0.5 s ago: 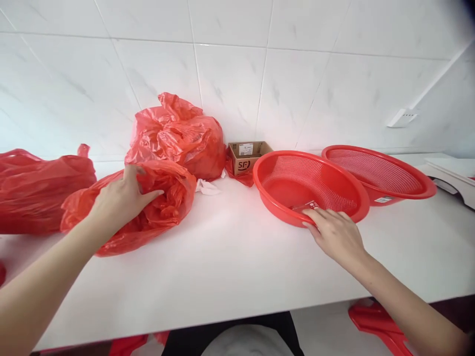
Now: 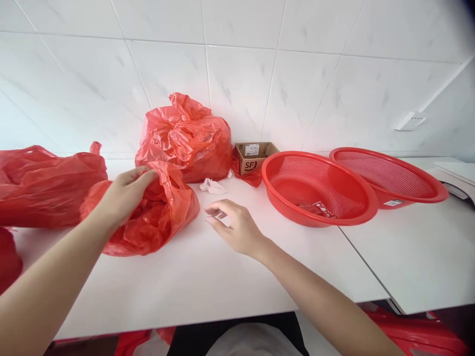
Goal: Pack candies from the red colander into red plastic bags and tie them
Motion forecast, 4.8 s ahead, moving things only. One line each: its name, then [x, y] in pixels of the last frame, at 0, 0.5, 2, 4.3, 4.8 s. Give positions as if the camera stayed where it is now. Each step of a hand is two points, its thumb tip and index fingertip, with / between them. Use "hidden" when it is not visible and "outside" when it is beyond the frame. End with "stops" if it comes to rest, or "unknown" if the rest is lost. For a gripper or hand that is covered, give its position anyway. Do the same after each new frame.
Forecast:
small red plastic bag: [160, 183] hidden [267, 261] hidden [269, 258]
open red bag of spare bags: [145, 216] [160, 212] [194, 193] stops
red and gold candy packet: hidden hidden hidden [309, 204] [322, 186]
right hand: [208, 221]/[204, 213] [207, 214]/[202, 193] [303, 245]/[294, 225] [306, 201]/[310, 198] [322, 178]/[312, 177]

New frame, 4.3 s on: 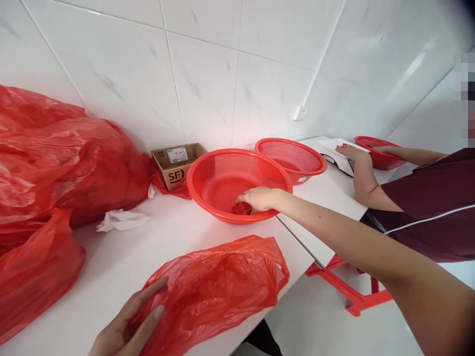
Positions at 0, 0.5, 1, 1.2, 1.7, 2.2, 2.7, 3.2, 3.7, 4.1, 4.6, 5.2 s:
small red plastic bag: hidden [213, 290] [205, 293] [195, 293] [201, 294] [200, 291] [198, 289] [197, 293] [198, 293] [198, 298] [197, 296] [196, 294]
red and gold candy packet: [242, 208] [241, 195] [235, 243] [233, 258] [232, 263] stops
red candy packet with white dots: hidden hidden [255, 204] [255, 204] [255, 204] [249, 189] [174, 307] stops
small red and gold candy: hidden hidden hidden hidden hidden hidden hidden hidden [235, 218] [210, 286] stops
dark red candy packet: hidden hidden hidden hidden hidden hidden hidden hidden hidden [242, 206] [236, 181] [187, 264]
right hand: [240, 203]/[242, 200] [241, 184]/[233, 183] unknown

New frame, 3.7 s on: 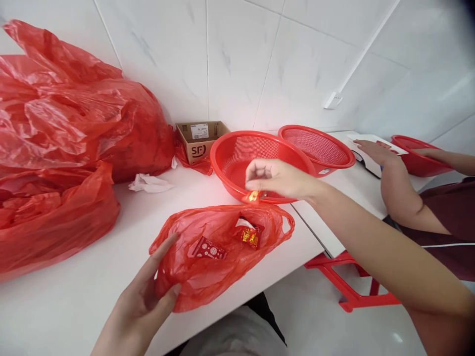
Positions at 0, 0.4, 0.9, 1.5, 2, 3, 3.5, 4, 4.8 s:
red plastic colander: [261, 165] [261, 165] [261, 165] [261, 165] [261, 165] [274, 171] [278, 184] stops
small red plastic bag: [217, 253] [217, 256] [216, 255] [215, 253] [214, 253] [212, 252] [211, 253] [205, 259] [222, 251]
small red and gold candy: [253, 197] [224, 251] [224, 251] [224, 251] [224, 251] [224, 251] [224, 251] hidden hidden
dark red candy packet: hidden [258, 188] [258, 161] [206, 229] [206, 229] [206, 229] [206, 229] [206, 229] hidden
dark red candy packet: hidden hidden hidden hidden [253, 164] [203, 251] [203, 251] [203, 251] hidden
left hand: [185, 271]/[173, 236] [184, 274]/[171, 237] [179, 274]/[168, 236] [182, 274]/[168, 237] [176, 271]/[163, 238] [182, 267]/[163, 233] [164, 281]/[139, 240] [151, 270]/[152, 259] unknown
right hand: [247, 183]/[251, 181] [258, 195]/[254, 189] [257, 179]/[256, 171] [254, 190]/[257, 196] [247, 178]/[247, 175] [256, 199]/[251, 193] [245, 189]/[246, 196] [240, 222]/[231, 218] [332, 140]/[338, 125]

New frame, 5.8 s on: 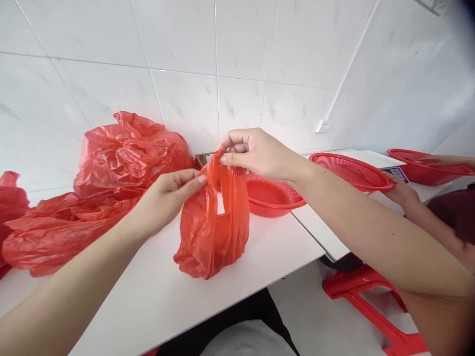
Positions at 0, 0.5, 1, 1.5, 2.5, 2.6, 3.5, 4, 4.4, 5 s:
small red plastic bag: [213, 229] [214, 232] [201, 227] [209, 224] [220, 226] [225, 224] [224, 256] [221, 260] [222, 252] [222, 253]
right hand: [222, 157]/[221, 159] [201, 163]/[205, 162] [212, 177]/[219, 180] [211, 188]/[200, 184] [218, 179]/[223, 186] [224, 181]/[226, 188] [234, 229]/[230, 231] [229, 235]/[221, 232] [236, 224]/[230, 228] [209, 221]/[209, 220]

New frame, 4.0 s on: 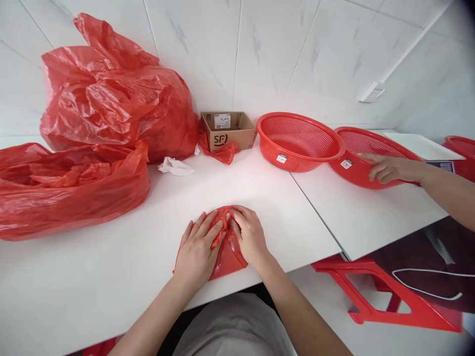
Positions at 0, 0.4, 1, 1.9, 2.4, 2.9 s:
small red plastic bag: [223, 244] [225, 241] [229, 256] [218, 248] [214, 265] [215, 256]
left hand: [221, 234]/[224, 221] [210, 234]/[217, 213] [227, 226]/[227, 238] [219, 234]/[213, 221] [212, 221]/[219, 217] [213, 213]/[226, 207]
right hand: [235, 219]/[226, 213] [246, 210]/[237, 212] [214, 210]/[214, 208] [225, 234]/[222, 212] [226, 226]/[222, 220] [239, 217]/[238, 224]

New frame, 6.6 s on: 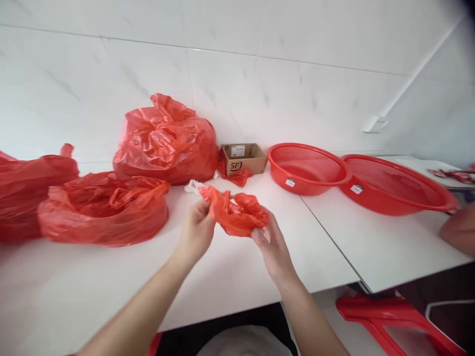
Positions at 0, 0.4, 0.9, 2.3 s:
small red plastic bag: [236, 212] [242, 232] [248, 238] [252, 234]
left hand: [225, 200]/[223, 207] [200, 217]/[204, 216] [201, 222]/[193, 238] [211, 227]/[220, 200]
right hand: [252, 228]/[251, 212] [279, 217]/[280, 224] [276, 220]/[274, 218] [269, 249]/[271, 255]

